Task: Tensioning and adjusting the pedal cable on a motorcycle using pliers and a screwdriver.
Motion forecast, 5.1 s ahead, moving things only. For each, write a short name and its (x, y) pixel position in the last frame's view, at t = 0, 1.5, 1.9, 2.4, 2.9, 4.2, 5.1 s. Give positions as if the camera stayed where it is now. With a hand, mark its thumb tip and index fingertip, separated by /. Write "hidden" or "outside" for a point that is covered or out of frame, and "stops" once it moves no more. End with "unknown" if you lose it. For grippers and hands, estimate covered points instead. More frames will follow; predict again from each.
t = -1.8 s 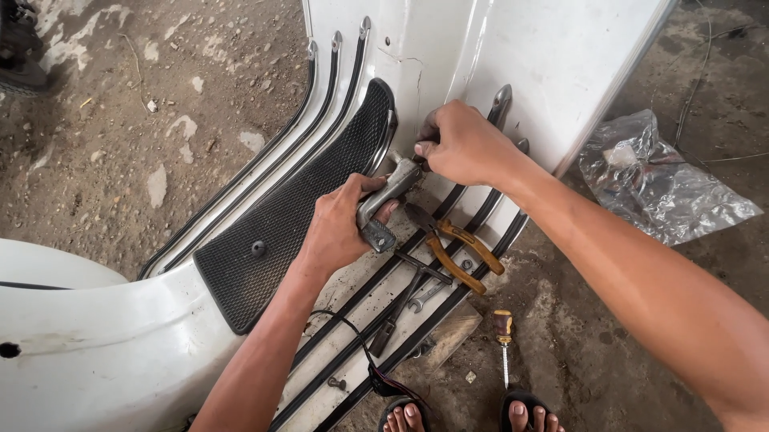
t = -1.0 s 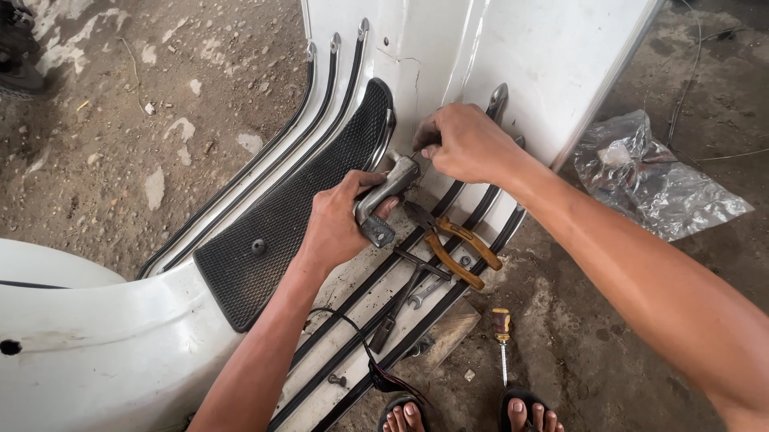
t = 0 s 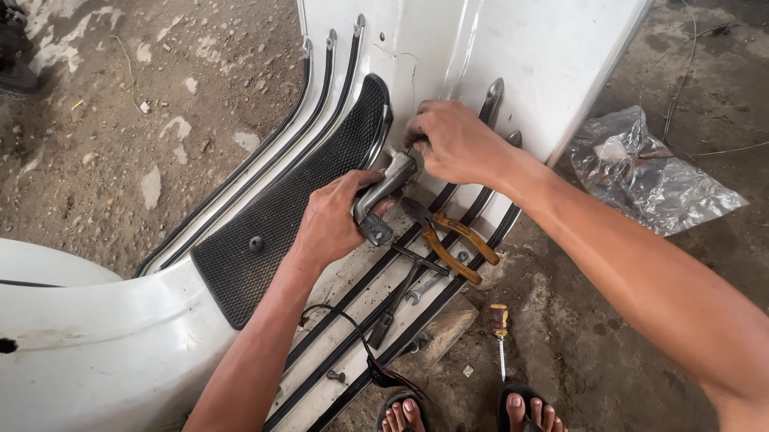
yellow-handled pliers: (446, 236) (446, 236) (435, 231) (475, 201) (458, 176) (442, 161) (456, 155)
right hand: (418, 142)/(408, 144) (437, 193)/(449, 182) (449, 282)/(460, 244) (466, 215)/(482, 237) (441, 179)/(455, 204) (442, 193)/(468, 216) (460, 180)/(470, 201)

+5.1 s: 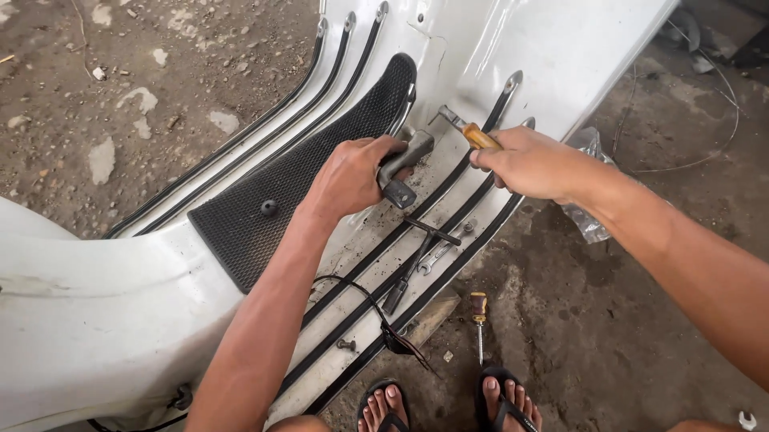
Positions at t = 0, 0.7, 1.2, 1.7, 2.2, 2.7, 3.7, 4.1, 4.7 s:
yellow-handled pliers: (473, 134) (471, 139) (472, 140) (471, 143) (475, 140) (474, 136) (475, 142) (472, 151) (463, 99)
left hand: (406, 176)/(402, 153) (407, 178)/(400, 153) (409, 177)/(402, 152) (418, 173)/(424, 119) (419, 167)/(431, 134) (416, 168)/(431, 137) (417, 176)/(443, 109) (396, 188)/(456, 105) (405, 181)/(410, 136)
right hand: (484, 154)/(485, 176) (486, 158)/(487, 182) (484, 157)/(490, 181) (481, 167)/(488, 189) (487, 161)/(485, 185) (485, 156)/(491, 182) (484, 169)/(511, 190) (484, 176)/(500, 198) (452, 142)/(457, 148)

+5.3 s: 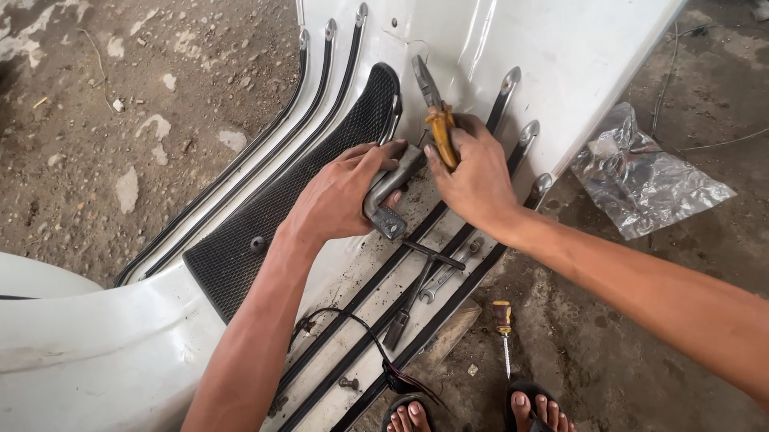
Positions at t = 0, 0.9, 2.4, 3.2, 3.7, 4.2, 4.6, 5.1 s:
yellow-handled pliers: (439, 118) (426, 97) (536, 156) (550, 318) (548, 336) stops
metal brake pedal: (387, 186) (390, 188) (397, 185) (400, 193) (404, 194) hidden hidden hidden
left hand: (404, 200)/(396, 167) (396, 203)/(392, 174) (393, 214)/(401, 157) (377, 227)/(438, 147) (412, 226)/(426, 156) (721, 386)/(768, 362) outside outside
right hand: (432, 146)/(436, 148) (423, 129)/(435, 137) (509, 205)/(505, 163) (545, 327)/(555, 301) (564, 300)/(579, 274) (662, 431)/(659, 416) outside outside

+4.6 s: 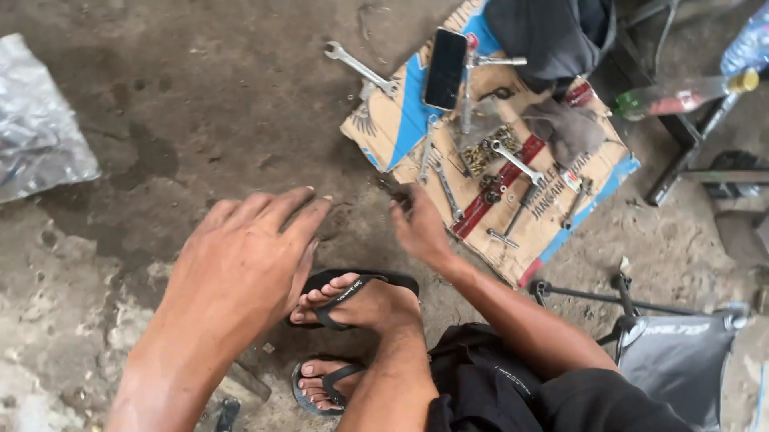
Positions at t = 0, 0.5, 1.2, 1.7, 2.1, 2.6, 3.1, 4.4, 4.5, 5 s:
yellow-handled pliers: (226, 269) (226, 269) (226, 269) (226, 269) (226, 269) (226, 269) (226, 269) outside outside outside
left hand: (306, 248)/(321, 204) (342, 286)/(347, 251) (326, 283)/(330, 246) (317, 235)/(316, 200) (323, 214)/(318, 174) (313, 222)/(307, 189) (223, 224)/(205, 204) outside outside outside
right hand: (388, 204)/(387, 198) (433, 207)/(432, 204) (403, 245)/(403, 232) (433, 119)/(450, 90) (416, 160)/(415, 134) (379, 179)/(375, 149) (365, 184)/(356, 167) outside outside outside

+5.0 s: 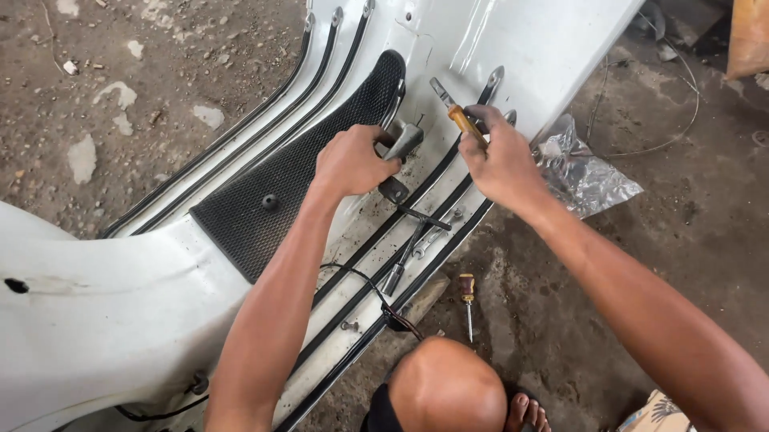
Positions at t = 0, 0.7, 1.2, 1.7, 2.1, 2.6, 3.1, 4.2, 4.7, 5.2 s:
yellow-handled pliers: (460, 116) (460, 123) (459, 140) (459, 136) (462, 136) (473, 132) (482, 131) (519, 299) hidden hidden
metal brake pedal: (400, 148) (402, 149) (399, 151) (401, 147) (403, 148) (408, 146) (406, 147) (410, 144) (397, 182) hidden
left hand: (401, 166)/(390, 147) (401, 168)/(393, 148) (399, 170)/(394, 147) (402, 164)/(394, 147) (405, 158)/(399, 141) (415, 166)/(416, 123) (422, 162)/(426, 131) (413, 157)/(417, 127) (378, 184)/(358, 154) unknown
right hand: (459, 144)/(460, 120) (463, 153)/(461, 141) (468, 161)/(465, 151) (466, 165)/(461, 156) (468, 161)/(463, 155) (482, 159)/(476, 149) (498, 154)/(487, 145) (523, 310)/(520, 290) (429, 332)/(437, 323) outside

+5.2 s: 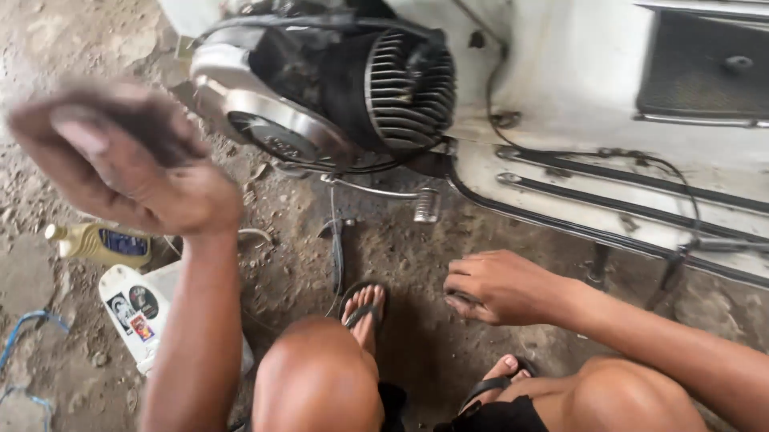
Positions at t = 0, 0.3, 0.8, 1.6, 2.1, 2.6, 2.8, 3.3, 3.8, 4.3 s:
thin steel control cable: (334, 246) (334, 246) (334, 246) (292, 284) (296, 283) (300, 283) (292, 291) (268, 284) (312, 206) (361, 215)
right hand: (450, 299)/(461, 291) (399, 296)/(408, 285) (379, 167)/(384, 178) (383, 160)/(389, 162) (397, 154)/(406, 150) (402, 161)/(413, 150) (383, 179)/(391, 170) (352, 212)/(338, 207) (380, 223)/(375, 224) (388, 224)/(383, 221)

